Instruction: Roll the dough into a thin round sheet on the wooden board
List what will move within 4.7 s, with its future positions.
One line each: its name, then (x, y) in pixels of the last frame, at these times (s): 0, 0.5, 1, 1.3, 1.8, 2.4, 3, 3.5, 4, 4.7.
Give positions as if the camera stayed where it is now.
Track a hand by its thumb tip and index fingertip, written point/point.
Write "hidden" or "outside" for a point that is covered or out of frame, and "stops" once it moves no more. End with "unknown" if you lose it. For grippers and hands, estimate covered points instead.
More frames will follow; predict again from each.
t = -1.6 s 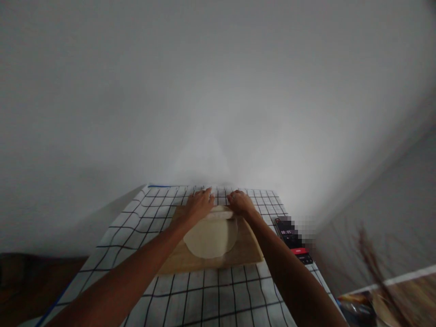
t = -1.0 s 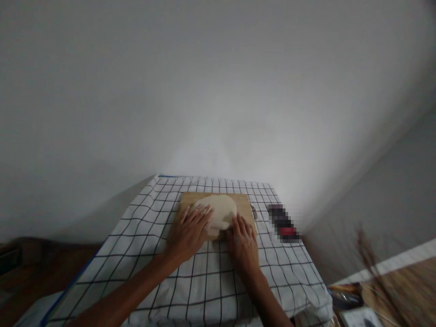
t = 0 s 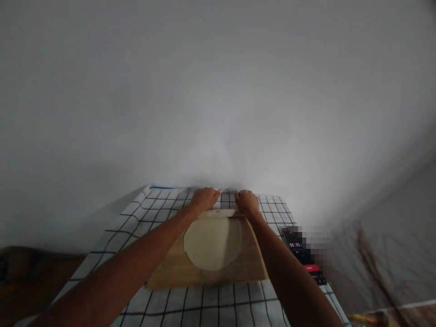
wooden rolling pin: (222, 213) (222, 233) (216, 269) (241, 224) (265, 202) (260, 204) stops
flat round dough sheet: (213, 242) (213, 242) (213, 242) (213, 242) (215, 241) (216, 241) (216, 245) (215, 239) (215, 228) (219, 222)
left hand: (222, 192)/(214, 200) (215, 223)/(219, 210) (198, 293)/(210, 266) (194, 279)/(199, 257) (210, 269)/(213, 246) (211, 267)/(213, 250) (216, 277)/(223, 252) (215, 258)/(226, 245) (197, 232)/(212, 225) (226, 217)/(220, 218)
right hand: (238, 193)/(240, 198) (239, 228)/(239, 219) (240, 280)/(236, 267) (256, 248)/(256, 246) (259, 220)/(259, 229) (258, 220)/(255, 227) (255, 224)/(257, 231) (255, 225)/(254, 228) (255, 224)/(258, 232) (255, 222)/(260, 230)

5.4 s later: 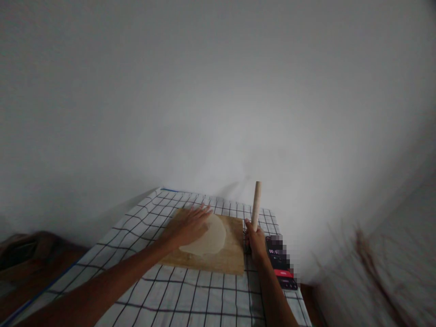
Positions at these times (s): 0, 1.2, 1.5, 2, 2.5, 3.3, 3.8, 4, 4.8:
wooden rolling pin: (256, 208) (255, 208) (255, 209) (252, 209) (239, 251) (234, 265) (223, 275) (235, 249) (229, 270)
left hand: (207, 222)/(212, 212) (209, 214)/(205, 217) (212, 218)/(215, 211) (204, 235)/(207, 221) (208, 217)/(214, 209) (242, 239)/(248, 231) (210, 253)/(220, 235) (224, 222)/(229, 210) (225, 247)/(234, 233)
right hand: (247, 220)/(248, 230) (247, 220)/(248, 230) (247, 220)/(247, 230) (245, 222)/(247, 232) (252, 264)/(265, 282) (244, 282)/(255, 295) (236, 299)/(249, 302) (247, 270)/(256, 288) (235, 291)/(247, 295)

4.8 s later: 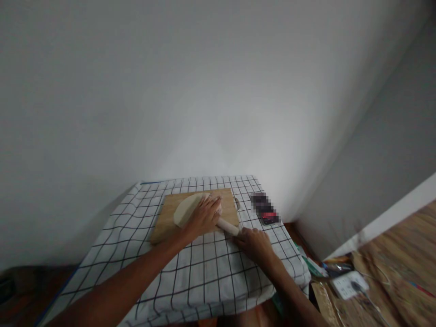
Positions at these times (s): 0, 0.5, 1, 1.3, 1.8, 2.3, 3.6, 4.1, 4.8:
wooden rolling pin: (226, 226) (203, 230) (224, 217) (225, 209) (228, 210) (235, 204) (208, 202) (211, 200) (202, 230)
left hand: (219, 211)/(224, 200) (192, 219)/(197, 204) (226, 191)/(229, 183) (231, 183)/(235, 178) (229, 195)/(235, 190) (238, 189)/(241, 187) (202, 188)/(204, 186) (201, 188)/(202, 185) (192, 228)/(198, 212)
right hand: (234, 238)/(244, 238) (213, 242)/(222, 239) (230, 227)/(240, 233) (234, 220)/(243, 225) (231, 217)/(238, 219) (242, 207)/(247, 215) (216, 187)/(219, 191) (219, 187)/(219, 185) (215, 228)/(211, 220)

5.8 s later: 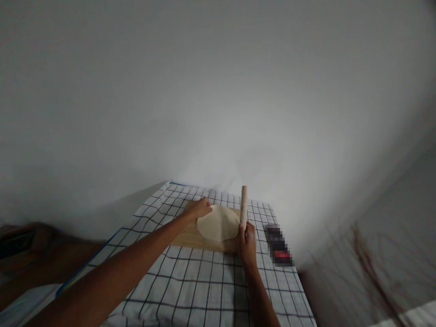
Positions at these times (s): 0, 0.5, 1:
flat round dough sheet: (219, 223) (209, 215) (218, 221)
left hand: (211, 210)/(210, 209) (202, 206)/(199, 212) unknown

